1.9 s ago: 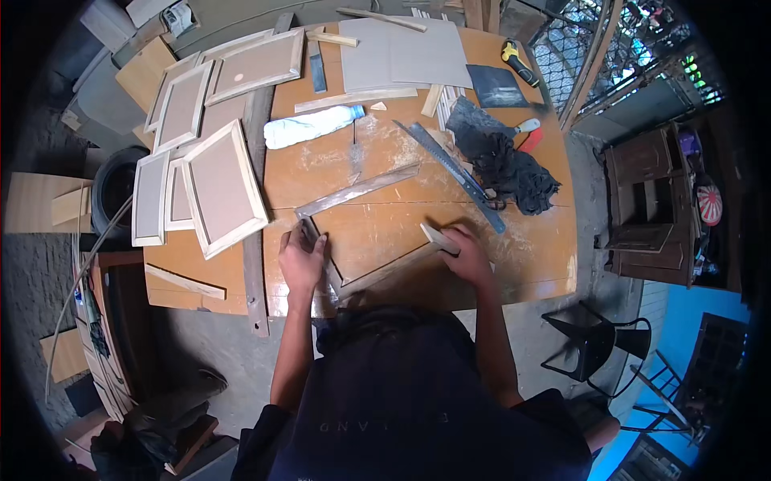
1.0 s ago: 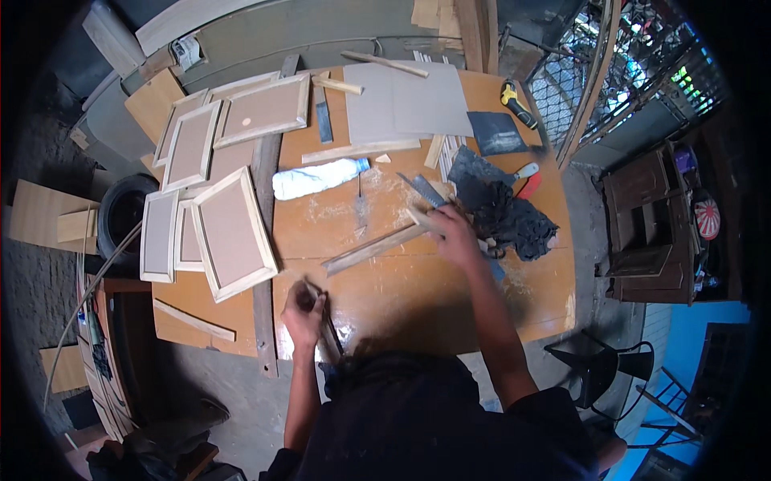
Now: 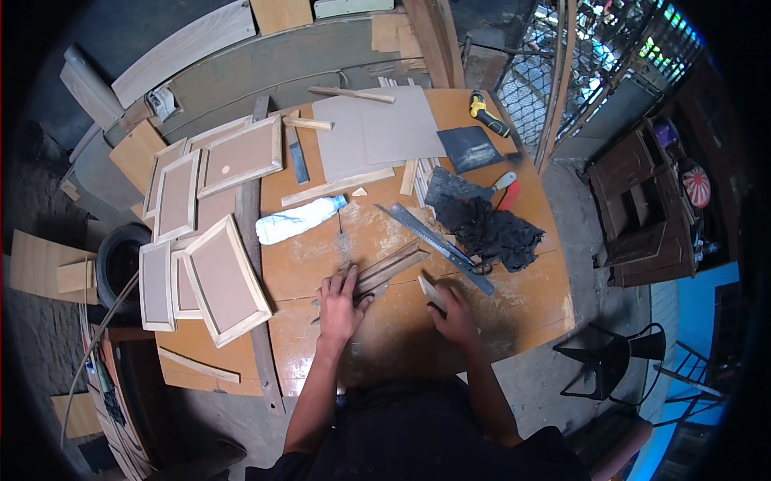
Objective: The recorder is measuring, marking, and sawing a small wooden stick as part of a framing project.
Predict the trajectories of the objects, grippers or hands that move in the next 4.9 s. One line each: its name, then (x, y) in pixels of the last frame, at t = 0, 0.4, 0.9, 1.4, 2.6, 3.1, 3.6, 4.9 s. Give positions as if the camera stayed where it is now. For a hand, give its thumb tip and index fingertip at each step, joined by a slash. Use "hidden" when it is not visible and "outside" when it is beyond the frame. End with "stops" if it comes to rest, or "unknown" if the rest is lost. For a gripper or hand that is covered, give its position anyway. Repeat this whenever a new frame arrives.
bunch of dark wooden strips: (378, 272) (379, 273) (381, 277) (376, 275) (376, 283) (377, 283) (345, 235) (289, 197)
left hand: (368, 299)/(356, 266) (369, 307)/(353, 278) (367, 308)/(356, 282) (360, 314)/(349, 293) (361, 318)/(351, 300) (361, 315)/(351, 300) (334, 264)/(321, 246) (277, 205)/(266, 201)

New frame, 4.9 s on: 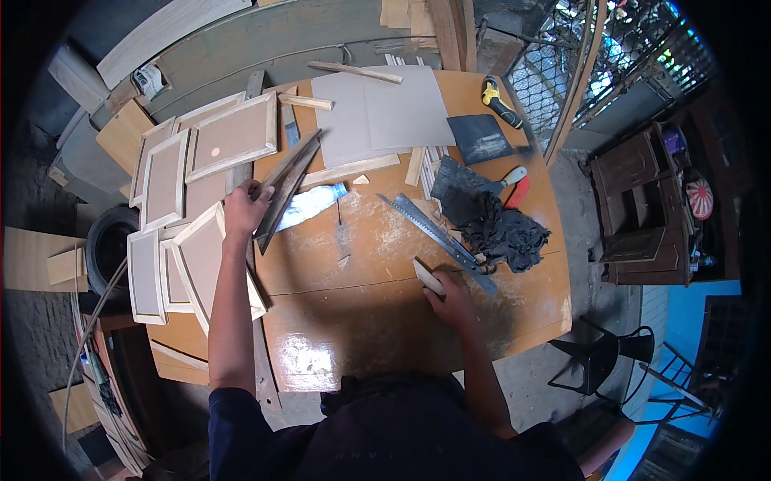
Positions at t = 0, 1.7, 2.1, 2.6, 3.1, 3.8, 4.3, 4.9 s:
short pale wooden stick: (431, 280) (406, 151) stops
long pale wooden stick: (345, 171) (345, 171) (339, 173) (412, 188) (375, 323) (373, 326) (373, 326) (379, 327)
steel ruler: (447, 243) (447, 243) (447, 243) (447, 243) (447, 243) (440, 215) (440, 217) (442, 231)
thin metal hand saw with loop handle: (432, 234) (432, 234) (432, 234) (432, 234) (432, 234) (432, 234) (423, 244) (424, 249)
left hand: (271, 191)/(259, 186) (364, 294)/(364, 282) (371, 296)/(372, 281) (361, 308)/(361, 297) (382, 326)/(376, 306) (371, 330)/(366, 312) (370, 331)/(365, 315) (376, 331)/(373, 315)
right hand: (425, 292)/(433, 275) (394, 165)/(388, 148) (383, 178)/(378, 163) (462, 214)/(464, 198) (428, 302)/(431, 285) (464, 264)/(469, 251) (461, 264)/(467, 251) (467, 274)/(471, 265)

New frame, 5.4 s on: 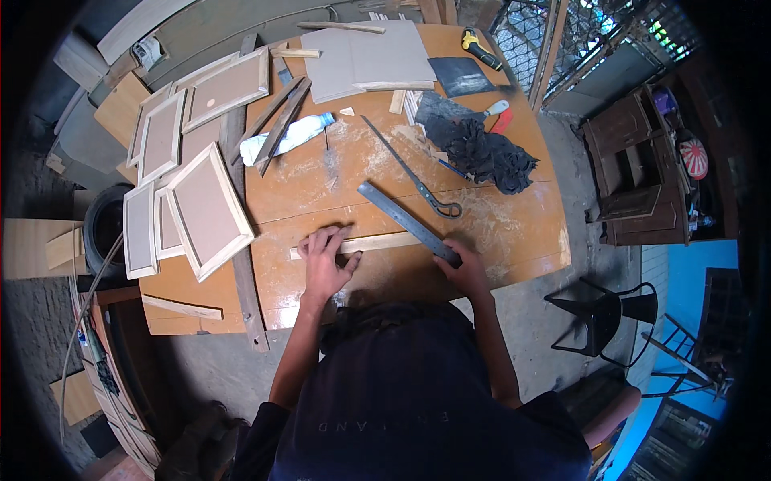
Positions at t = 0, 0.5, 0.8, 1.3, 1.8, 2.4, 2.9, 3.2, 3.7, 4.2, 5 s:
long pale wooden stick: (359, 244) (360, 244) (358, 245) (358, 243) (359, 242) (359, 243) (359, 243) (358, 243) (346, 227) (362, 226) (384, 246)
steel ruler: (414, 227) (399, 233) (401, 237) (403, 246) (407, 244) (418, 242) (420, 238) (421, 236) (423, 223) (416, 238) (402, 255)
left hand: (357, 257)/(350, 230) (354, 259)/(346, 237) (352, 258)/(342, 236) (354, 258)/(343, 231) (353, 258)/(348, 239) (356, 259)/(349, 239) (356, 260)/(350, 240) (354, 259)/(348, 241) (361, 240)/(337, 238) (330, 196)/(318, 186) (341, 255)/(332, 242)
right hand: (435, 259)/(443, 241) (433, 260)/(437, 240) (439, 255)/(439, 235) (445, 256)/(442, 237) (434, 256)/(433, 233) (435, 254)/(433, 238) (438, 254)/(435, 238) (436, 256)/(434, 236) (428, 244)/(436, 228) (424, 247)/(431, 231) (421, 267)/(422, 248)

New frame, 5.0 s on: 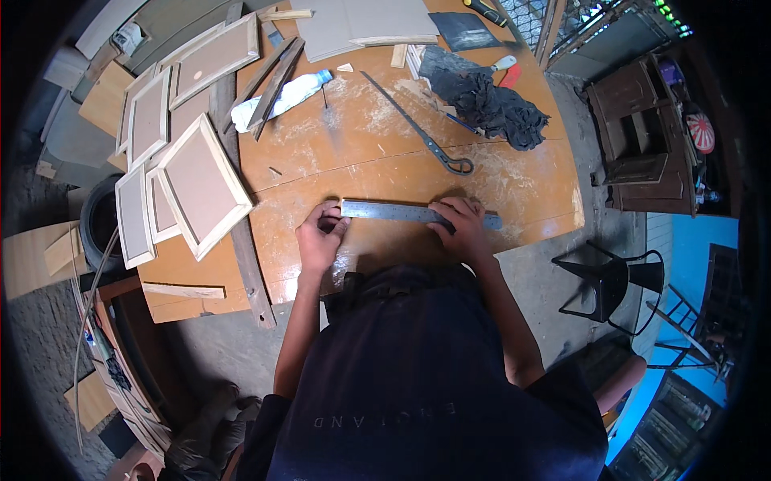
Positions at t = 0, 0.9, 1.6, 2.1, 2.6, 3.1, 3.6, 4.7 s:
long pale wooden stick: (392, 207) (408, 212) (408, 213) (407, 213) (408, 213) (413, 214) stops
left hand: (347, 219)/(337, 205) (342, 212)/(337, 209) (340, 214)/(335, 211) (339, 214)/(335, 211) (338, 214)/(333, 211) (412, 221)/(413, 202) (414, 230)/(422, 211) (419, 223)/(422, 206)
right hand: (432, 227)/(432, 208) (437, 232)/(438, 212) (437, 232)/(438, 211) (440, 233)/(444, 209) (444, 234)/(445, 219) (445, 234)/(444, 220) (448, 233)/(446, 218) (450, 227)/(449, 207)

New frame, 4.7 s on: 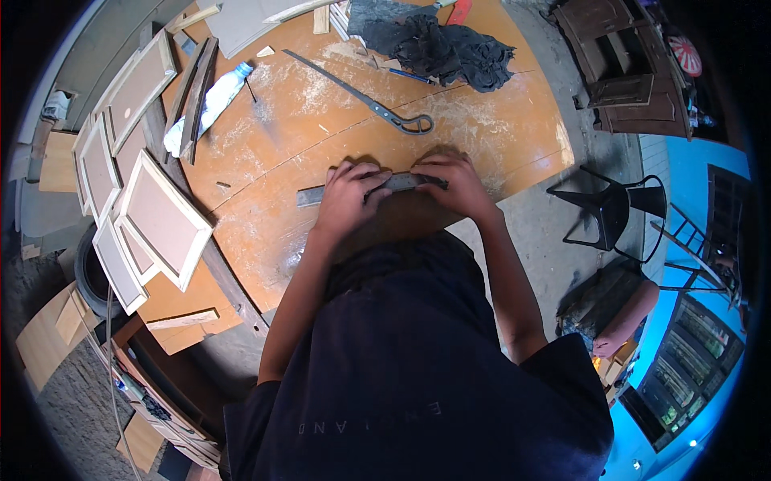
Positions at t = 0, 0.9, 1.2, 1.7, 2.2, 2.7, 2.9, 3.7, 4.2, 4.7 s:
long pale wooden stick: (381, 189) (383, 190) (380, 188) (380, 187) (348, 176) (338, 118) (329, 91) (264, 7) stops
steel ruler: (388, 184) (386, 167) (401, 145) (402, 147) (392, 142) (378, 139) stops
left hand: (386, 194)/(387, 175) (383, 194)/(380, 168) (374, 210)/(369, 180) (365, 206)/(360, 179) (329, 201)/(321, 181) (324, 153)/(315, 131) (330, 121)/(323, 102) (309, 101)/(300, 90) stops
right hand: (422, 190)/(417, 169) (427, 175)/(422, 154) (445, 165)/(445, 144) (445, 166)/(446, 147) (438, 164)/(439, 142) (411, 127)/(414, 100) (387, 104)/(384, 82) (308, 19)/(308, 7) outside outside

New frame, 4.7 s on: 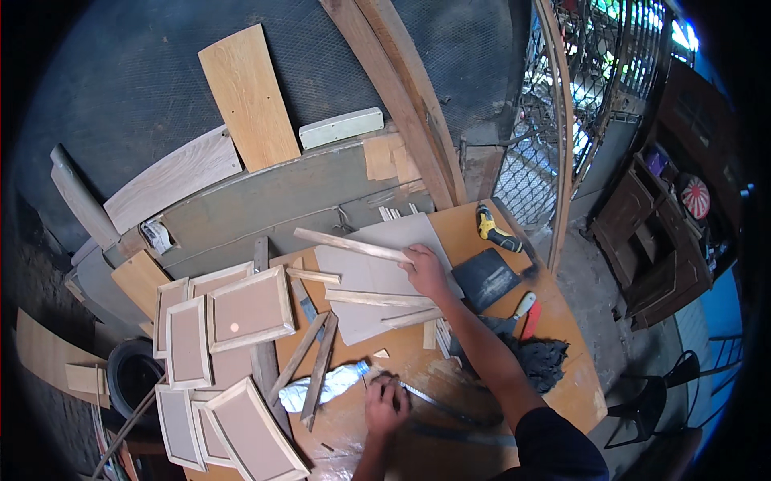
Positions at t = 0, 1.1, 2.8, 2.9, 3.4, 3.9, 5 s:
long pale wooden stick: (354, 245) (417, 479) (417, 479) stops
steel ruler: (464, 437) (459, 425) (471, 461) (472, 461) (474, 458) (472, 459) (461, 464)
left hand: (403, 391)/(396, 380) (421, 474)/(419, 464) (415, 479)/(412, 468) (415, 479)/(412, 468) (413, 480)/(411, 470) outside/(408, 471) outside/(397, 472)
right hand: (403, 268)/(402, 255) (485, 431)/(488, 419) (486, 451)/(493, 441) (486, 454)/(489, 441) stops

